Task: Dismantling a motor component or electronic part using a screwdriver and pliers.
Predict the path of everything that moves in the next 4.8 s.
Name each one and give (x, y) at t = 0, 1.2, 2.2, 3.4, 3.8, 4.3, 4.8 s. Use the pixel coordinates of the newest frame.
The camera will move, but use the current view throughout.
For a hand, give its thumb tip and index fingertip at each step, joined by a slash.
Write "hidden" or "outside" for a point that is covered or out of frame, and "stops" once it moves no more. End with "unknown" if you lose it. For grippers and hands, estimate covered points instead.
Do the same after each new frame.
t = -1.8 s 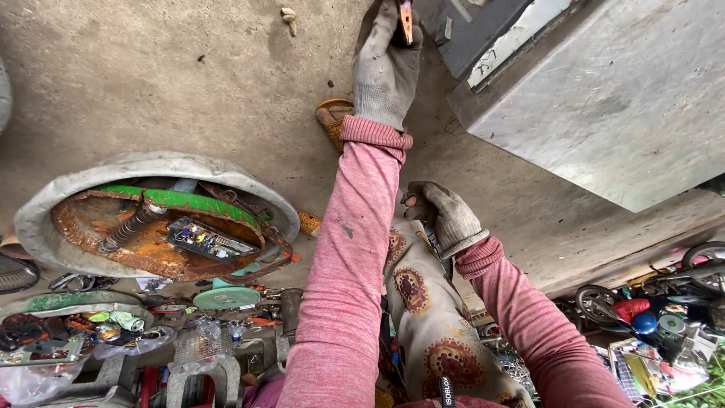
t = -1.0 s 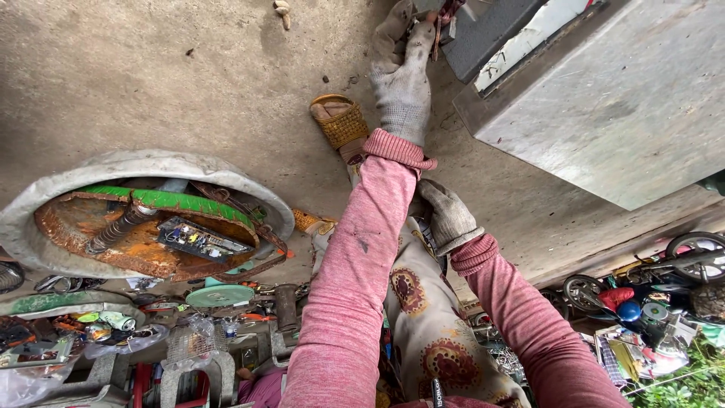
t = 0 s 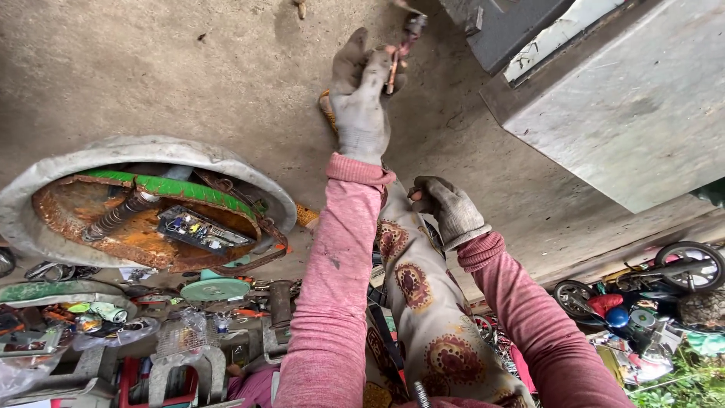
small metal component with copper strip: (403, 48) (440, 17) (356, 272) outside outside outside outside
left hand: (375, 58)/(364, 36) (414, 31)/(413, 14) (317, 274)/(308, 263) outside outside outside outside
right hand: (434, 186)/(417, 183) (432, 189)/(417, 185) (371, 302)/(360, 244) outside outside outside outside

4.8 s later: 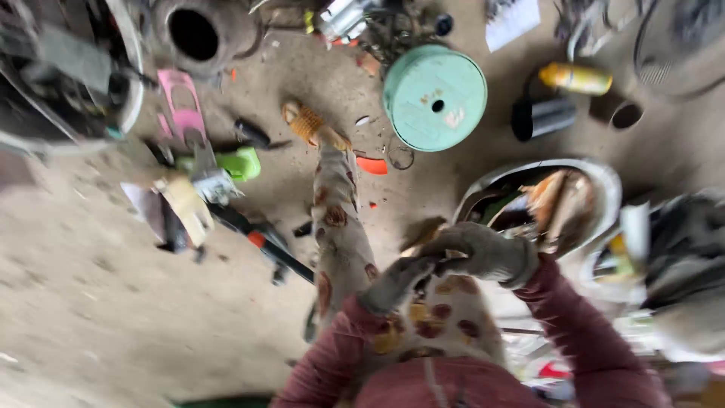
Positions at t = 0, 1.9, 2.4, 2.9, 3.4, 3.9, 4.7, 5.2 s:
small metal component with copper strip: (436, 263) hidden hidden (240, 13) outside outside outside outside

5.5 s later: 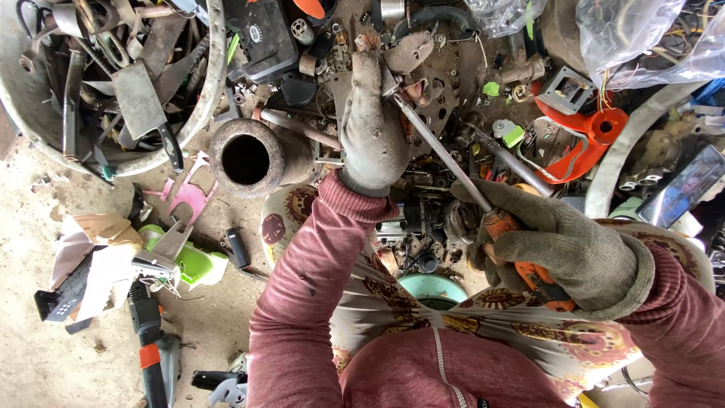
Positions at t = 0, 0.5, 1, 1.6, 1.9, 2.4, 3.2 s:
small metal component with copper strip: (402, 73) (402, 70) (400, 68) (378, 64) (351, 63) (350, 65) (342, 66)
long screwdriver with orange and black handle: (487, 209) (494, 209) (481, 202) (476, 181) (493, 133) (489, 140) (493, 127)
left hand: (390, 93)/(364, 45) (397, 82)/(369, 37) (380, 87)/(389, 61) (348, 55)/(374, 45) (324, 71)/(333, 49) (309, 57)/(346, 37) (332, 57)/(306, 41)
right hand: (498, 250)/(463, 195) (515, 240)/(466, 193) (475, 239)/(472, 173) (492, 208)/(489, 132) (658, 157)/(531, 121) (540, 194)/(546, 171) (594, 179)/(615, 151)

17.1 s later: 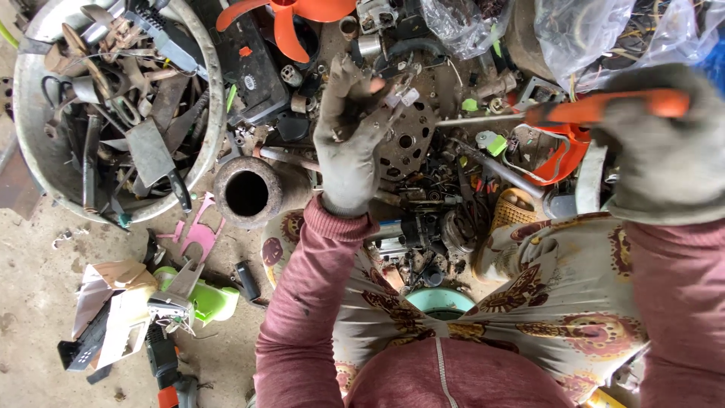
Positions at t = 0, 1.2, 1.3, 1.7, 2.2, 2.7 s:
small metal component with copper strip: (397, 100) (453, 151) (458, 162) (467, 167) (472, 170) (458, 149)
long screwdriver with orange and black handle: (544, 114) (463, 189) stops
left hand: (381, 117)/(345, 68) (441, 166)/(425, 151) (454, 172)/(430, 157) (454, 180)/(437, 170) (441, 222)/(447, 170) (442, 167)/(432, 103)
right hand: (603, 119)/(602, 108) (463, 180)/(463, 177) (463, 180)/(461, 168) (474, 187)/(473, 164) (485, 186)/(485, 166) (482, 167)/(476, 156)

